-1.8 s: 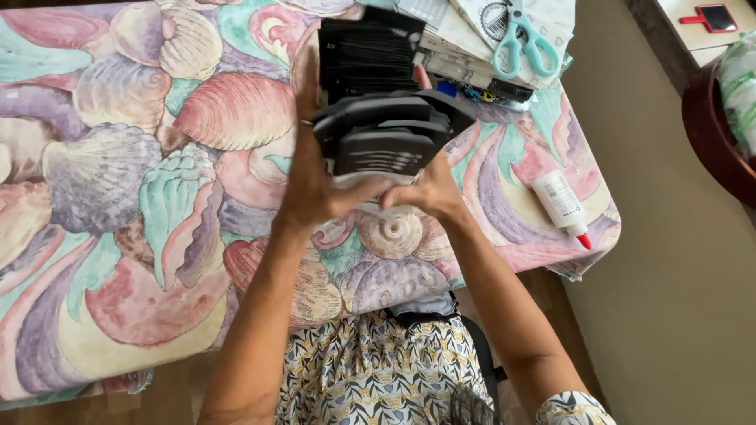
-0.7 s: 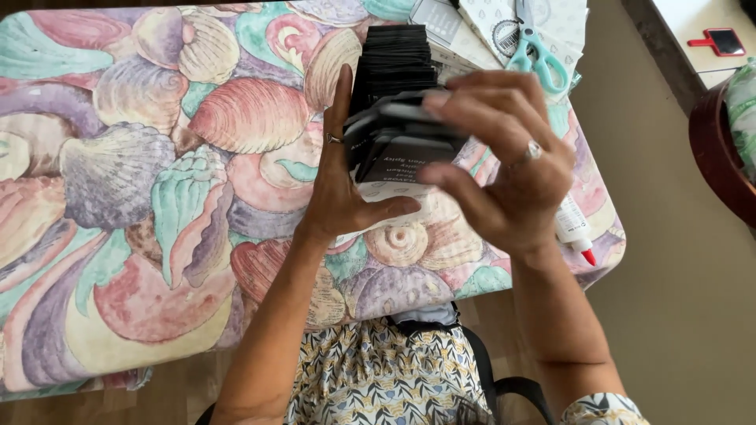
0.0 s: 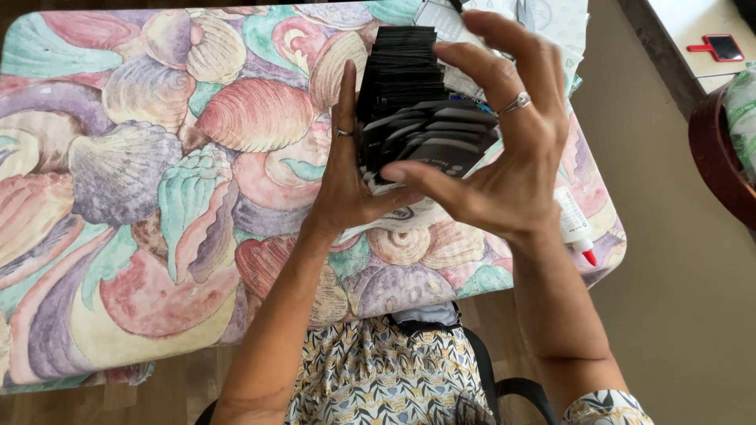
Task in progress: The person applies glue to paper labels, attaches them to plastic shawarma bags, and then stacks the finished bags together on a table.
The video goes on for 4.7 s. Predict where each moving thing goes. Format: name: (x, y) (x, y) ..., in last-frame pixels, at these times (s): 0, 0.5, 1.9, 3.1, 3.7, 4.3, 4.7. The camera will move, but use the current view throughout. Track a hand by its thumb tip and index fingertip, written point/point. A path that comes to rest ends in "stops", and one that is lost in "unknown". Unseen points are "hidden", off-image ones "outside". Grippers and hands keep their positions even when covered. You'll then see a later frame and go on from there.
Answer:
stack of black-and-white shawarma bags: (411, 124) (418, 124) (403, 145) (408, 126) (386, 181) (418, 156) (443, 148)
left hand: (426, 186)/(348, 64) (424, 195)/(352, 75) (408, 204)/(375, 127) (395, 170)/(376, 141) (369, 127)/(349, 125) (357, 97)/(346, 102) (398, 96)/(375, 74)
right hand: (384, 167)/(442, 47) (396, 173)/(570, 98) (405, 219)/(415, 179) (394, 188)/(401, 152) (415, 197)/(412, 186) (485, 182)/(504, 144) (504, 164)/(518, 139)

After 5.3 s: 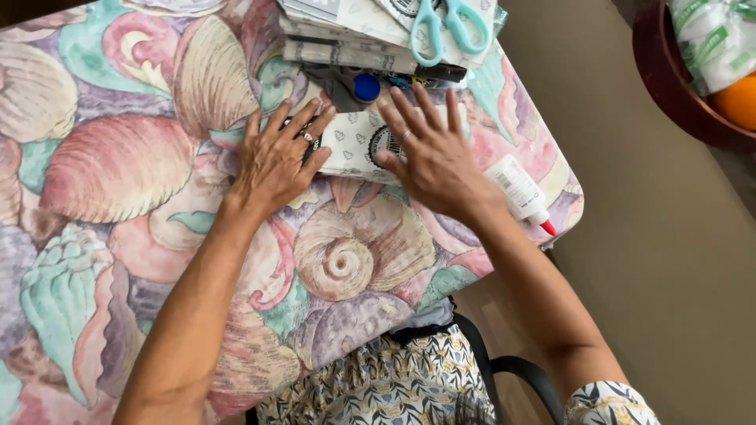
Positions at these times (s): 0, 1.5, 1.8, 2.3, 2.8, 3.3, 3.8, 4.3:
pile of printed paper labels: (384, 33) outside outside outside outside (373, 97) (367, 126) (371, 124)
mint-handled scissors: (445, 24) outside outside outside outside (455, 127) (428, 164) (431, 153)
left hand: (327, 149)/(334, 110) outside outside outside outside (280, 48)/(240, 116) (291, 119)/(256, 141) (292, 108)/(277, 125)
right hand: (369, 150)/(378, 102) outside outside/(454, 11) outside outside (474, 105)/(479, 119) (443, 144)/(448, 155) (444, 132)/(444, 151)

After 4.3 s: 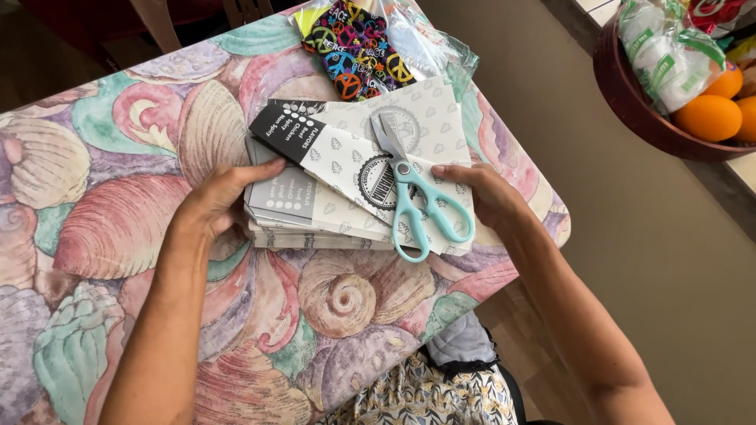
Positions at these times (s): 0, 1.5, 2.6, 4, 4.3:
pile of printed paper labels: (358, 168) (354, 181) (354, 118) (363, 50) (354, 39)
mint-handled scissors: (416, 189) (415, 213) (438, 147) (399, 45) (399, 45)
left hand: (286, 159)/(272, 173) (292, 204)/(288, 176) (276, 115)/(278, 116) (376, 55)/(362, 2) (368, 40)/outside
right hand: (425, 169)/(428, 185) (424, 188)/(437, 163) (451, 118)/(435, 119) (461, 36)/(477, 51) (496, 226)/(527, 169)

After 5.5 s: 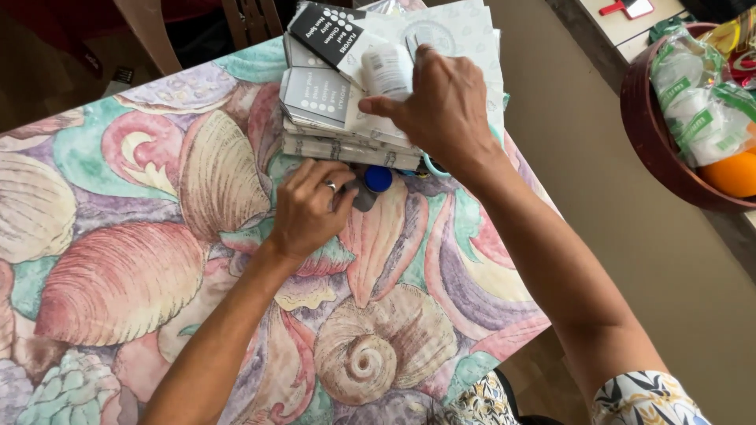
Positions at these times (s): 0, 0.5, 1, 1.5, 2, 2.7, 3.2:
white glue bottle with red cap: (385, 76) (394, 113) (456, 225) (414, 257) (405, 264) (403, 208) (416, 89)
left hand: (354, 182)/(352, 178) (382, 137)/(415, 93) (429, 214)/(445, 188) (416, 231)/(398, 206) (412, 241)/(401, 215) (419, 207)/(402, 187) (436, 33)/(406, 47)
right hand: (364, 109)/(418, 92) (393, 160)/(395, 148) (496, 175)/(485, 149) (445, 212)/(465, 228) (430, 215)/(437, 212) (495, 127)/(488, 174) (694, 110)/(697, 73)

